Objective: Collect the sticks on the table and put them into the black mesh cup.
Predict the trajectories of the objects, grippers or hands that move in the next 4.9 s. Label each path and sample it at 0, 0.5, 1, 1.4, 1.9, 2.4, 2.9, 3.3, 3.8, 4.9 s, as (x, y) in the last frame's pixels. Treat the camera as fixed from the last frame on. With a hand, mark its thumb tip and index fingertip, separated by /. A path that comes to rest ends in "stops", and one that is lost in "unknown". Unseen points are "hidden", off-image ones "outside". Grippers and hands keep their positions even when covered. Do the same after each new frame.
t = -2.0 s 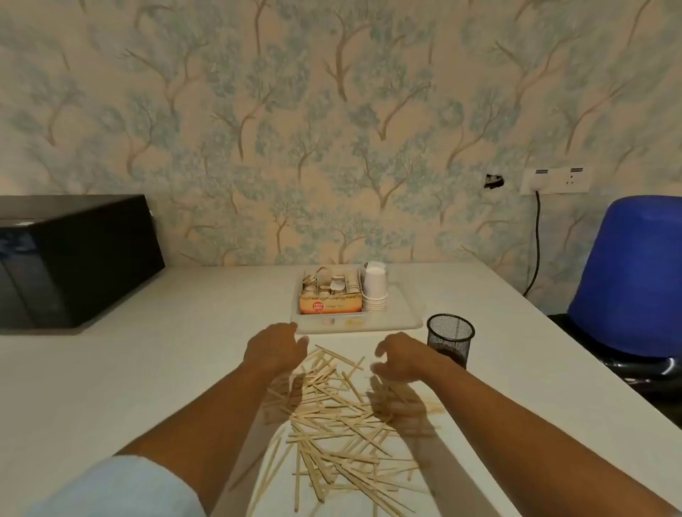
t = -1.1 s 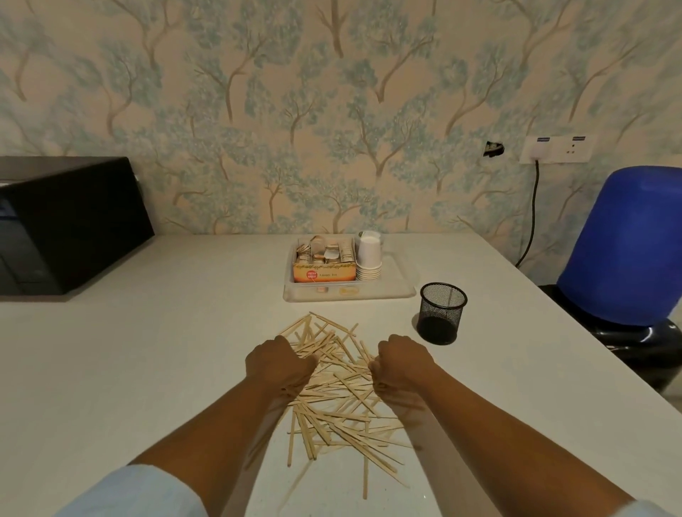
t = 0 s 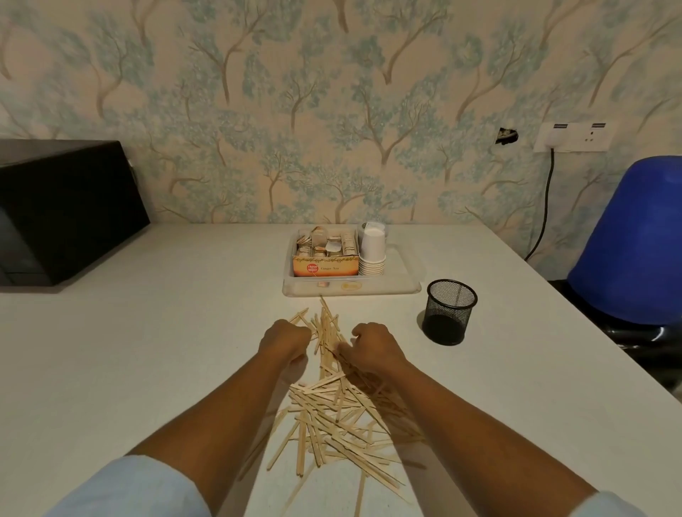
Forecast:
bunch of wooden sticks: (329, 339) (321, 330) (317, 327) (314, 326) (308, 326) (313, 323) (309, 307) (290, 278) (316, 263) (318, 269)
left hand: (301, 341)/(300, 347) (298, 330)/(288, 334) (293, 323)/(292, 330) (299, 323)/(304, 328) (300, 333)/(303, 331) (313, 298)/(317, 316) (303, 292)/(319, 291) (287, 262)/(301, 267) (311, 241)/(323, 245) (300, 221)/(329, 245)
right hand: (335, 343)/(355, 343) (313, 353)/(334, 337) (320, 321)/(336, 319) (302, 335)/(331, 320) (310, 335)/(320, 327) (313, 317)/(314, 324) (303, 308)/(311, 299) (321, 286)/(322, 300) (336, 291)/(316, 287) (328, 288)/(312, 274)

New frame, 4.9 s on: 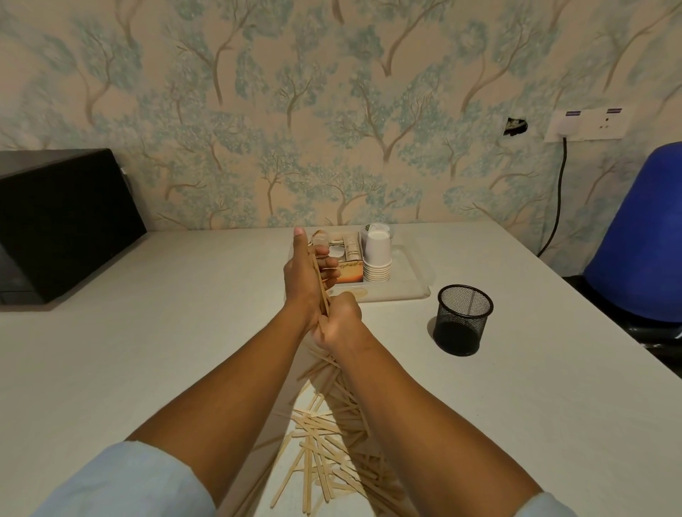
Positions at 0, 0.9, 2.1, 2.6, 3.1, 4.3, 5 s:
bunch of wooden sticks: (320, 281) (310, 286) (316, 309) (324, 303) (327, 292) (394, 282) (465, 275)
left hand: (298, 230)/(331, 254) (312, 233)/(327, 260) (317, 254)/(335, 289) (305, 234)/(324, 269) (318, 243)/(333, 265) (399, 234)/(393, 251) (483, 226)/(483, 239)
right hand: (332, 299)/(314, 285) (355, 291)/(346, 285) (324, 277)/(326, 272) (337, 307)/(313, 308) (333, 302)/(319, 286) (397, 274)/(392, 270) (465, 271)/(457, 267)

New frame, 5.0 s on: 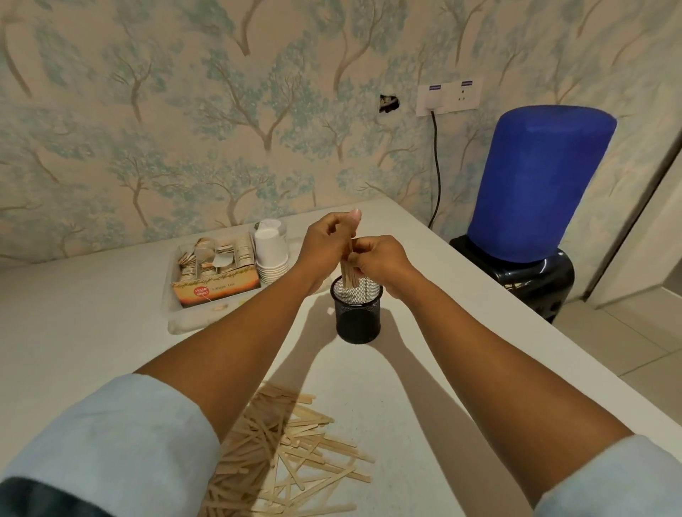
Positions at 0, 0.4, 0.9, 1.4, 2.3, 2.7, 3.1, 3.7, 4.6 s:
bunch of wooden sticks: (350, 264) (356, 273) (359, 295) stops
bunch of wooden sticks: hidden hidden hidden hidden hidden (246, 403) (240, 412) (237, 411) (232, 409)
left hand: (356, 211)/(360, 224) (362, 249)/(364, 245) (370, 275)/(366, 267) (362, 271)/(361, 259) (262, 321)/(255, 310) (225, 356)/(224, 351) (233, 398)/(199, 386) (238, 447)/(216, 392) (213, 425)/(208, 401)
right hand: (349, 259)/(341, 257) (347, 272)/(352, 267) (355, 287)/(368, 266) (364, 275)/(368, 262) (268, 342)/(284, 337) (241, 440)/(266, 388) (260, 451)/(266, 385) (262, 426)/(281, 405) (275, 393)/(275, 394)

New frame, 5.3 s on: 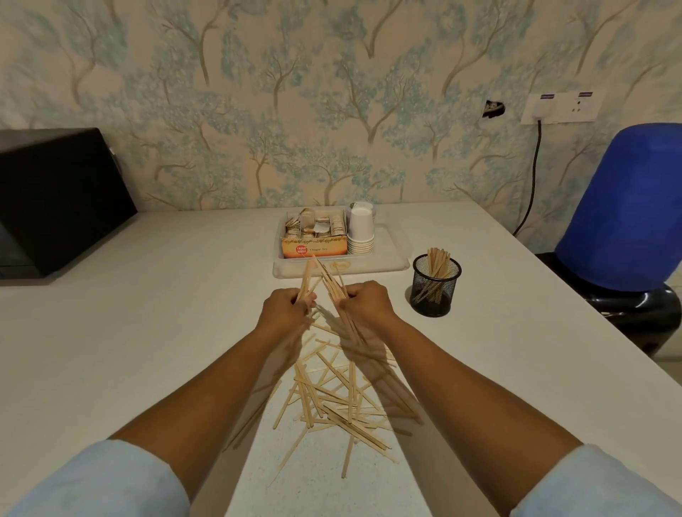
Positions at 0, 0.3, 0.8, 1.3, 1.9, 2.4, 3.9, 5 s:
bunch of wooden sticks: (324, 294) (327, 299) (327, 288) (305, 280) (319, 264) (330, 272) (348, 280) (426, 244)
left hand: (310, 294)/(314, 308) (319, 287)/(328, 286) (331, 274)/(345, 283) (299, 264)/(304, 259) (292, 225)/(323, 251) (312, 225)/(347, 243) (340, 226)/(342, 249) (433, 203)/(430, 222)
right hand: (340, 303)/(336, 305) (329, 291)/(326, 284) (333, 283)/(350, 280) (337, 275)/(332, 276) (339, 297)/(323, 291) (342, 295)/(328, 290) (351, 280)/(340, 274) (424, 241)/(421, 235)

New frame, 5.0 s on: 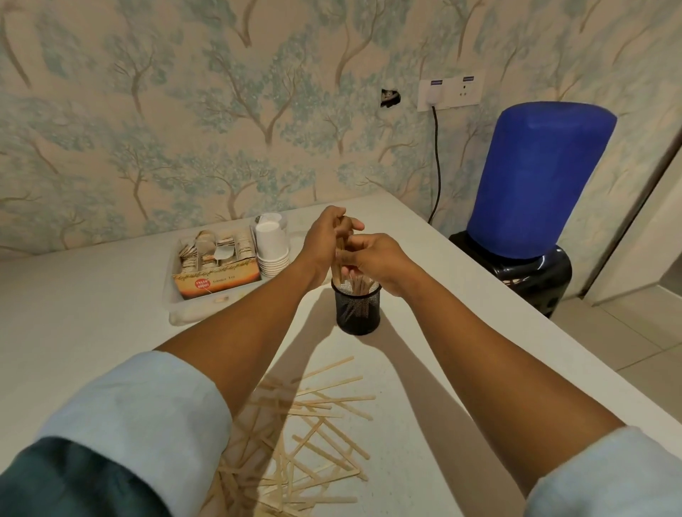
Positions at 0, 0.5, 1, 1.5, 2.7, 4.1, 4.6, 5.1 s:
bunch of wooden sticks: (339, 261) (351, 262) (352, 283) (352, 286) hidden hidden hidden hidden
bunch of wooden sticks: hidden hidden hidden hidden (251, 427) (260, 405) (260, 396) (254, 378)
left hand: (339, 212)/(338, 237) (354, 226)/(354, 228) (352, 254)/(347, 249) (330, 254)/(333, 251) (240, 425)/(217, 363) (226, 388)/(226, 383) (232, 370)/(241, 369) (238, 376)/(246, 376)
right hand: (337, 258)/(331, 252) (344, 261)/(342, 259) (342, 274)/(345, 268) (332, 257)/(334, 255) (279, 426)/(299, 387) (259, 381)/(276, 366) (263, 381)/(271, 379) (256, 385)/(265, 370)

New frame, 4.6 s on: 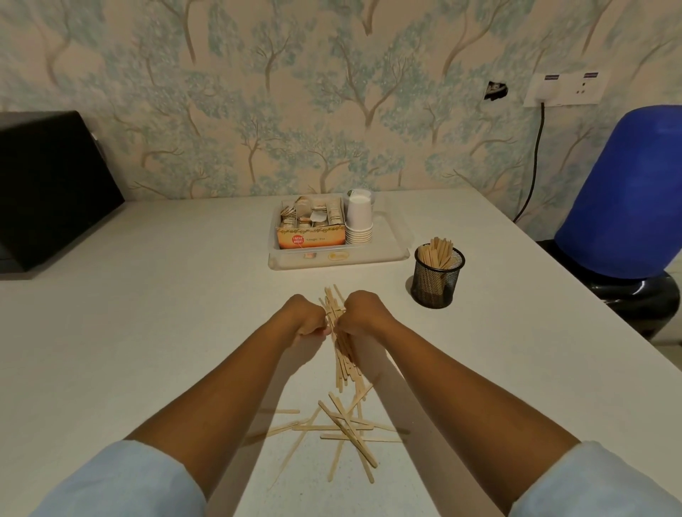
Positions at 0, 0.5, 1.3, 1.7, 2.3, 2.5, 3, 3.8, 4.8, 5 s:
bunch of wooden sticks: (339, 336) (336, 321) (338, 296) (330, 283) (323, 249) (338, 252) (346, 263) (322, 266) (337, 296) (342, 283)
left hand: (319, 310)/(324, 312) (324, 315)/(331, 317) (339, 270)/(346, 291) (331, 259)/(342, 264) (319, 222)/(330, 237) (323, 209)/(341, 240) (322, 204)/(358, 239) (322, 205)/(328, 231) (339, 241)/(355, 266) (329, 216)/(339, 247)
right hand: (343, 324)/(352, 323) (337, 327)/(344, 318) (338, 298)/(337, 302) (332, 283)/(336, 272) (350, 280)/(340, 287) (356, 280)/(337, 281) (357, 279)/(342, 271) (350, 289)/(340, 283) (352, 262)/(346, 262) (352, 287)/(335, 285)

